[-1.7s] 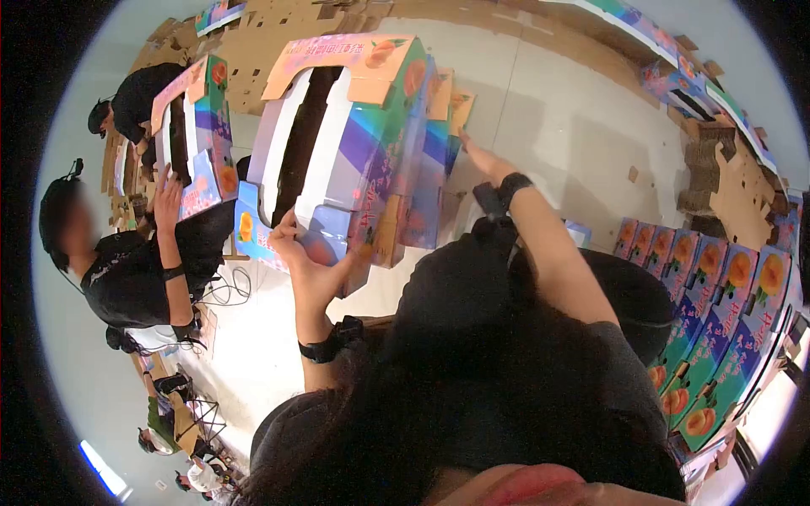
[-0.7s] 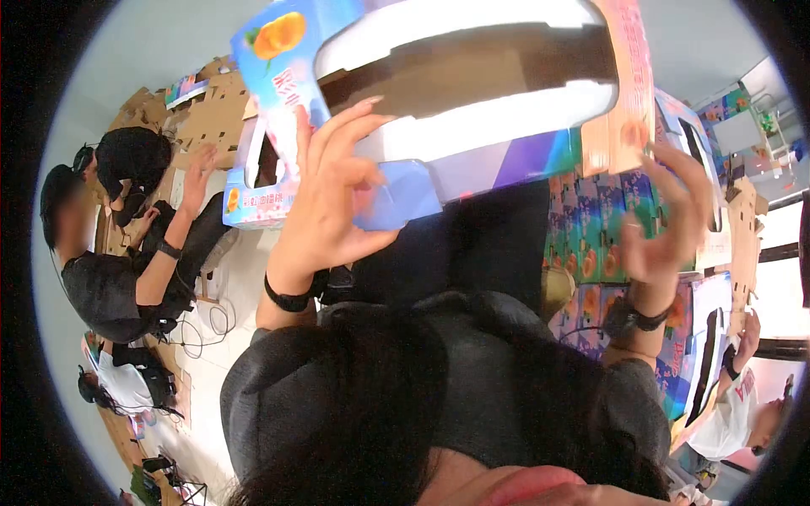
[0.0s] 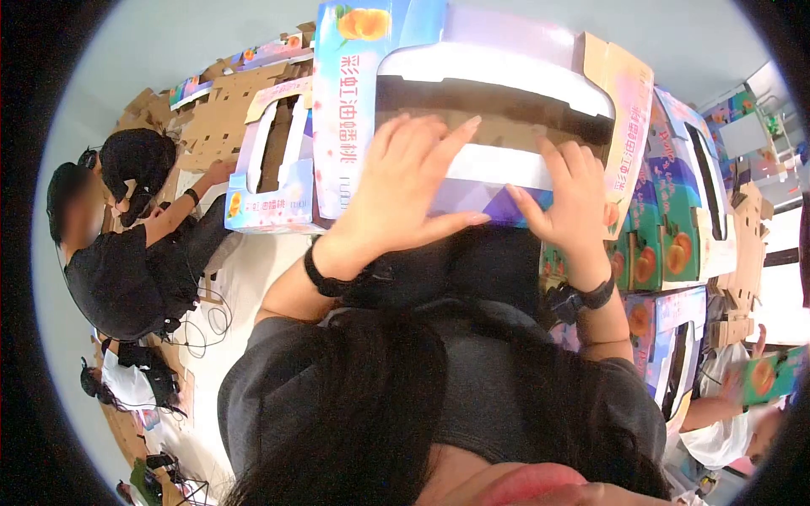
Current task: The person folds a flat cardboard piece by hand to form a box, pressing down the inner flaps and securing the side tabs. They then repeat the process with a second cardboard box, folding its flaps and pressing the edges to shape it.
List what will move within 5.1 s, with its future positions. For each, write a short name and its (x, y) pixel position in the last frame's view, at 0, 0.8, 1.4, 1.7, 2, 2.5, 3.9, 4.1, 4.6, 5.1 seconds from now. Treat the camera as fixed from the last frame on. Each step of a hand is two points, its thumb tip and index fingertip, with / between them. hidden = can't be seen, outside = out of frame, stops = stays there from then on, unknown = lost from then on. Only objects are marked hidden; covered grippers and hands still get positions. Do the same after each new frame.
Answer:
peach gift box with blue and orange ends: (483, 126) (479, 139) (481, 159) (476, 155) (470, 139) (475, 140) (468, 94) (471, 88) (470, 86) (477, 88)
left hand: (478, 214)/(471, 126) (486, 233)/(470, 171) (468, 243)/(464, 192) (460, 235)/(456, 196) (461, 216)/(457, 183) (465, 202)/(460, 174) (441, 93)/(433, 98) (356, 114)/(364, 102) (368, 148)/(332, 127) (424, 152)/(392, 122)
right hand: (509, 187)/(543, 145) (601, 142)/(649, 73) (607, 179)/(648, 119) (608, 183)/(659, 130) (601, 159)/(656, 129) (598, 145)/(647, 99) (515, 178)/(529, 110) (514, 173)/(532, 107) (511, 168)/(546, 101) (514, 171)/(550, 107)

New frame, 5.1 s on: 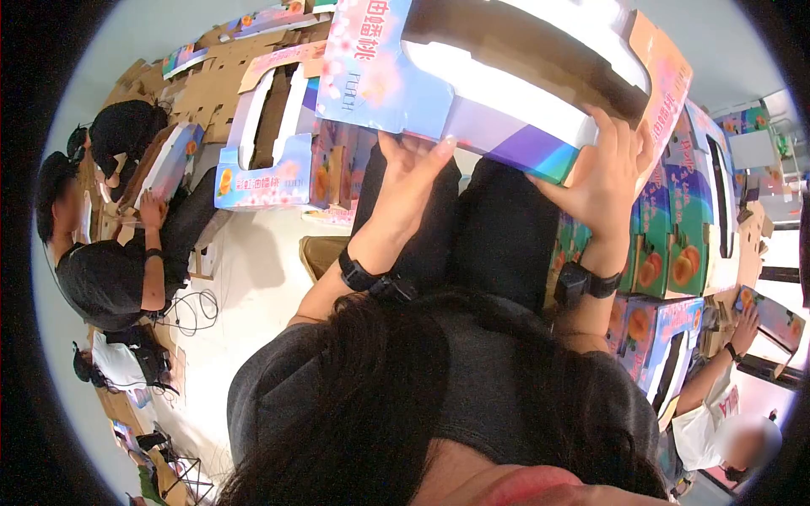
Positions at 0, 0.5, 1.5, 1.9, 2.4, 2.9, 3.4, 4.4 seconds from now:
peach gift box with blue and orange ends: (509, 73) (511, 75) (518, 71) (518, 81) (711, 179) (715, 377) (682, 393) (693, 364)
left hand: (441, 140)/(403, 101) (440, 142)/(430, 111) (439, 146)/(445, 123) (440, 147)/(435, 123) (451, 183)/(400, 99) (422, 154)/(444, 113) (317, 133)/(407, 125) (265, 157)/(322, 132)
right hand: (539, 170)/(589, 106) (544, 174)/(591, 115) (542, 173)/(590, 104) (515, 180)/(558, 103) (675, 253)/(753, 210) (683, 451)/(729, 424) (660, 432)/(704, 413) (603, 322)/(611, 298)

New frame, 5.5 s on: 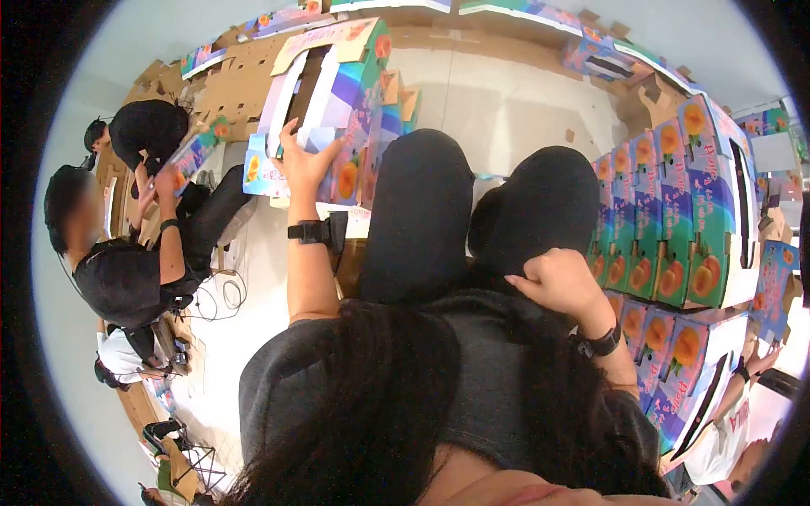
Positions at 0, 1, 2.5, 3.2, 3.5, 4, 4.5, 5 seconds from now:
peach gift box with blue and orange ends: (323, 114) (530, 122) (560, 121) (548, 117) (546, 126) (565, 137) (564, 142) (553, 145)
left hand: (343, 141)/(294, 121) (455, 217)/(468, 160) (531, 178)/(539, 165) (480, 272)/(521, 213) (437, 201)/(560, 194) (441, 178)/(497, 87) (459, 207)/(501, 107) (454, 167)/(498, 95)
right hand: (511, 280)/(539, 284) (620, 211)/(639, 191) (662, 185)/(750, 149) (670, 185)/(747, 172) (660, 213)/(740, 229) (665, 219)/(735, 239) (682, 228)/(746, 256) (659, 217)/(730, 243)

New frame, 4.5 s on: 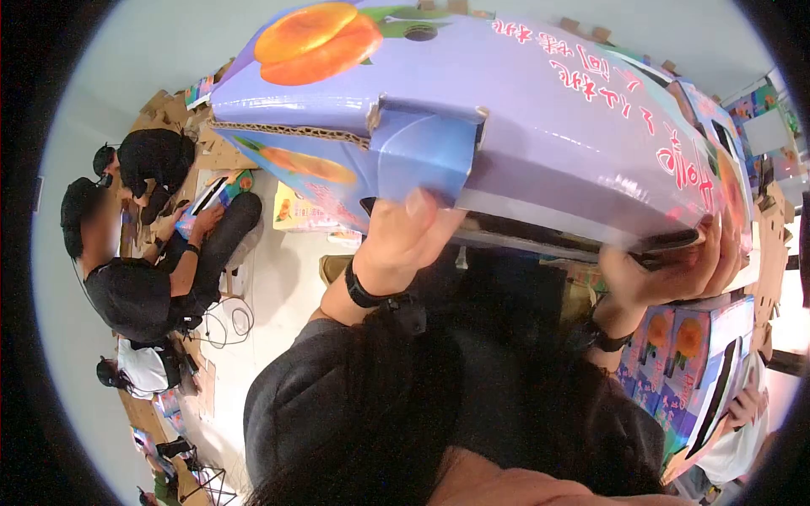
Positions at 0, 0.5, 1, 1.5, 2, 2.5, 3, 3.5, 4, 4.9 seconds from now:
peach gift box with blue and orange ends: (494, 137) (485, 143) (477, 136) (492, 139) (499, 107) (514, 105) (515, 106) (513, 100) (504, 96) (494, 91)
left hand: (390, 202)/(440, 117) (385, 170)/(438, 107) (377, 155)/(433, 100) (466, 266)/(475, 220) (492, 162)/(478, 142) (480, 148)/(476, 128) (496, 168)/(489, 125) (487, 131)/(486, 119) (490, 130)/(483, 111) (487, 114)/(481, 108)
right hand: (643, 204)/(716, 218) (617, 198)/(693, 206) (602, 198)/(694, 197) (637, 153)/(686, 102) (609, 136)/(650, 75) (527, 223)/(551, 130) (534, 226)/(568, 140) (533, 218)/(564, 130) (526, 211)/(554, 122) (522, 212)/(553, 120)

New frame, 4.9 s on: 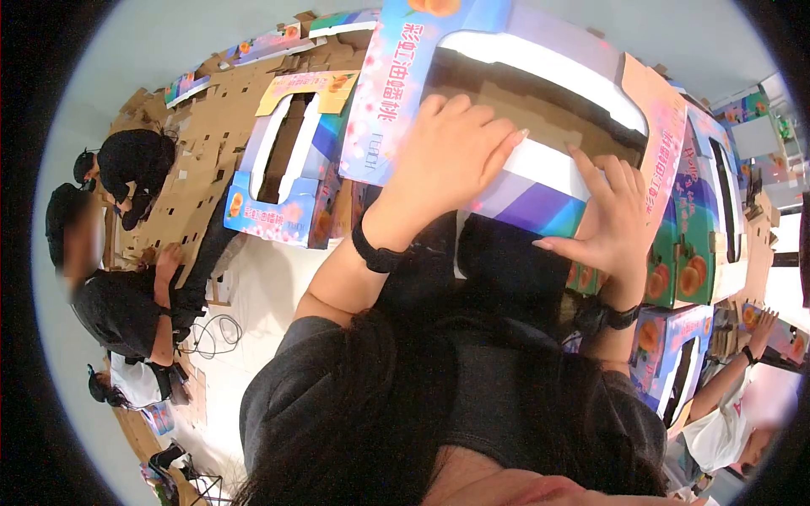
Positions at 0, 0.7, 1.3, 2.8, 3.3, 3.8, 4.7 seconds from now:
peach gift box with blue and orange ends: (519, 116) (498, 121) (507, 120) (531, 130) (754, 325) (686, 400) (695, 368)
left hand: (511, 141)/(502, 132) (346, 150)/(320, 136) (469, 249)/(467, 164) (223, 307)/(212, 310) (246, 278)/(237, 281) (294, 260)/(291, 258) (339, 252)/(333, 238)
right hand: (539, 243)/(576, 151) (536, 235)/(568, 145) (543, 228)/(570, 151) (562, 284)/(615, 233) unknown

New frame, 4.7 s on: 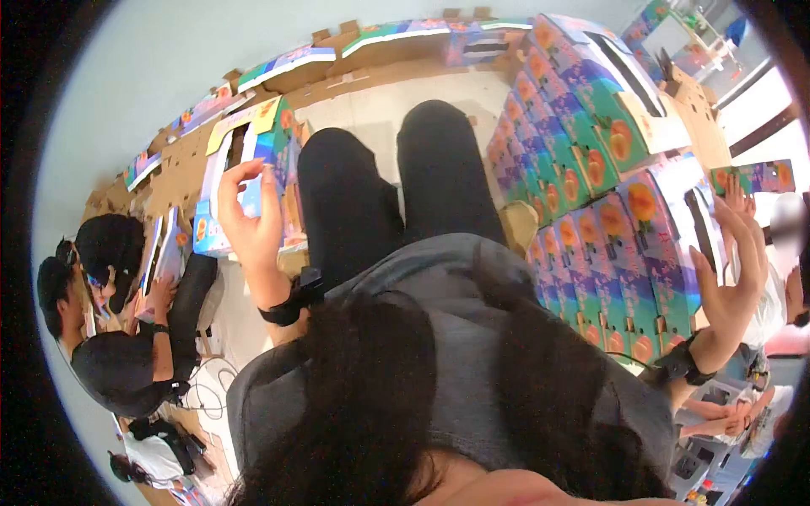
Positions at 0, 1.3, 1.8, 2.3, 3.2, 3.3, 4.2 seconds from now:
peach gift box with blue and yellow ends: (243, 164) (240, 167) (245, 166) (232, 113) (357, 133) (359, 133) (364, 160)
left hand: (264, 173)/(258, 163) (275, 196)/(227, 176) (272, 189)/(233, 180) (263, 176)/(221, 166) (360, 218)/(330, 150) (376, 210)/(339, 140) (403, 242)/(388, 198)
right hand: (694, 251)/(717, 211) (366, 250)/(399, 234) (362, 252)/(402, 233) (352, 225)/(379, 219) (402, 136)/(424, 127) (401, 137)/(426, 131) (473, 75)/(477, 43)

